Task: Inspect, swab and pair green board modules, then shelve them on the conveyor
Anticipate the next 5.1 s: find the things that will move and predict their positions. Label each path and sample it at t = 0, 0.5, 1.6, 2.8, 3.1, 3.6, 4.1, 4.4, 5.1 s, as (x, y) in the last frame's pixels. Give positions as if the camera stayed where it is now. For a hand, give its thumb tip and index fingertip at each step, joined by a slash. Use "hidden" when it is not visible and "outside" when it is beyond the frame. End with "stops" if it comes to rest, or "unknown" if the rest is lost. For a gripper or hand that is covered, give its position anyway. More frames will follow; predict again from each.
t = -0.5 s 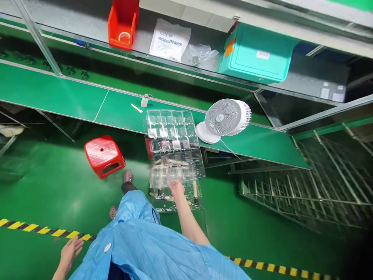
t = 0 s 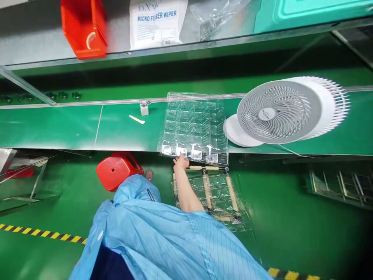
green board module: (76, 96) (76, 96) (76, 96) (109, 130) (111, 133) (113, 136) stops
green board module: (63, 95) (63, 95) (63, 95) (109, 133) (107, 135) (105, 136) (104, 136) (105, 131) (104, 131)

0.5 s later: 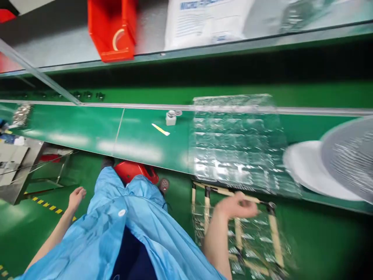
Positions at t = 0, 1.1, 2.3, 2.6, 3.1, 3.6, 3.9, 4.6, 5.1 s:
green board module: (100, 96) (100, 96) (126, 137) (127, 141) (128, 144) (127, 144) (127, 143) (126, 147) (126, 151)
green board module: (88, 95) (88, 95) (125, 137) (122, 140) (120, 142) (119, 143) (119, 137) stops

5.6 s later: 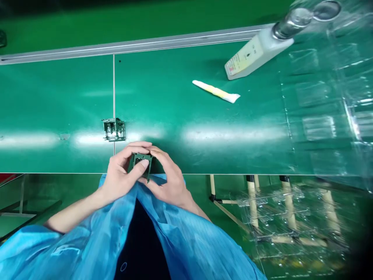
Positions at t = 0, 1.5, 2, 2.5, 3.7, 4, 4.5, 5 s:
green board module: (140, 166) (127, 144) (142, 144) (136, 149) (141, 151) (147, 153) (148, 155) (143, 158)
green board module: (114, 130) (109, 142) (120, 143) (117, 147) (116, 149) (120, 151) (122, 156) (119, 155)
left hand: (146, 162)/(149, 153) (116, 157)/(113, 129) (124, 157)/(119, 131) (125, 163)/(120, 132) (122, 166)/(111, 131) (131, 172)/(121, 129) (130, 175)/(122, 135) (125, 177)/(115, 138)
right hand: (139, 175)/(147, 148) (130, 152)/(123, 128) (139, 154)/(138, 130) (138, 157)/(137, 133) (135, 159)/(135, 135) (139, 166)/(151, 137) (135, 168)/(150, 140) (133, 171)/(146, 143)

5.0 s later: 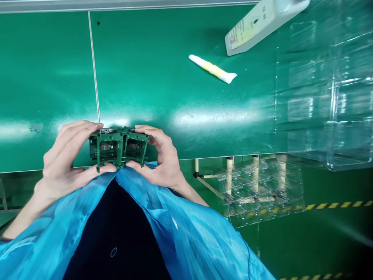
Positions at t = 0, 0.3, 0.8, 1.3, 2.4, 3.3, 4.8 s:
green board module: (136, 147) (135, 145) (134, 143) (130, 134) (130, 138) stops
green board module: (107, 147) (108, 145) (107, 142) (109, 135) (109, 139) stops
white and yellow swab: (213, 68) (213, 68) (213, 68) (213, 68) (213, 68) (211, 76) (159, 141)
left hand: (117, 169)/(100, 127) (115, 169)/(98, 125) (117, 162)/(99, 121) (116, 148)/(106, 117) (114, 151)/(107, 123) (108, 162)/(88, 116) (131, 148)/(129, 124)
right hand: (126, 163)/(139, 130) (124, 160)/(134, 131) (124, 157)/(131, 129) (123, 145)/(129, 120) (122, 149)/(126, 122) (205, 83)/(206, 80) (165, 145)/(160, 143)

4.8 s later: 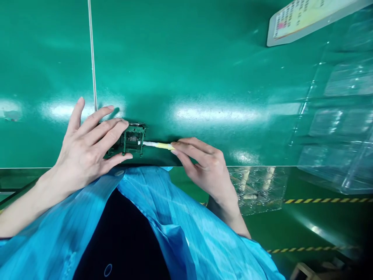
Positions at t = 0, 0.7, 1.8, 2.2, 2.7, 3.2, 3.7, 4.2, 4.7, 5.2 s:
green board module: (115, 144) (115, 144) (115, 144) (115, 144) (102, 145) (101, 146) (101, 145) (102, 147) (103, 149) (102, 145)
white and yellow swab: (166, 146) (149, 150) (165, 152) (164, 163) (137, 164) (117, 162) (114, 163) (119, 161) (132, 160) (208, 129)
left hand: (131, 151)/(131, 123) (127, 151)/(132, 123) (128, 156)/(132, 121) (100, 157)/(76, 102) (106, 157)/(99, 126) (106, 160)/(98, 130) (107, 160)/(98, 131) (108, 163)/(100, 131) (105, 163)/(100, 131) (105, 158)/(96, 125)
right hand: (172, 149)/(166, 147) (162, 155)/(153, 154) (165, 154)/(162, 148) (170, 166)/(167, 160) (140, 166)/(135, 159) (123, 169)/(119, 158) (120, 171)/(118, 160) (128, 167)/(125, 158) (138, 166)/(134, 156) (211, 137)/(215, 127)

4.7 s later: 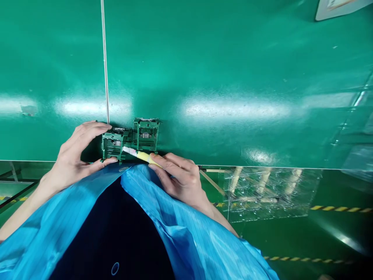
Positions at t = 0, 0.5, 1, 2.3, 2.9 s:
green board module: (146, 135) (146, 135) (146, 135) (129, 151) (147, 127)
green board module: (114, 145) (112, 140) hidden (101, 142) (113, 130)
white and yellow swab: (145, 157) (231, 124) (227, 118) stops
right hand: (150, 163)/(146, 153) (235, 133)/(240, 121) (161, 143)/(180, 97) (121, 172)/(114, 139) (181, 133)/(208, 94)

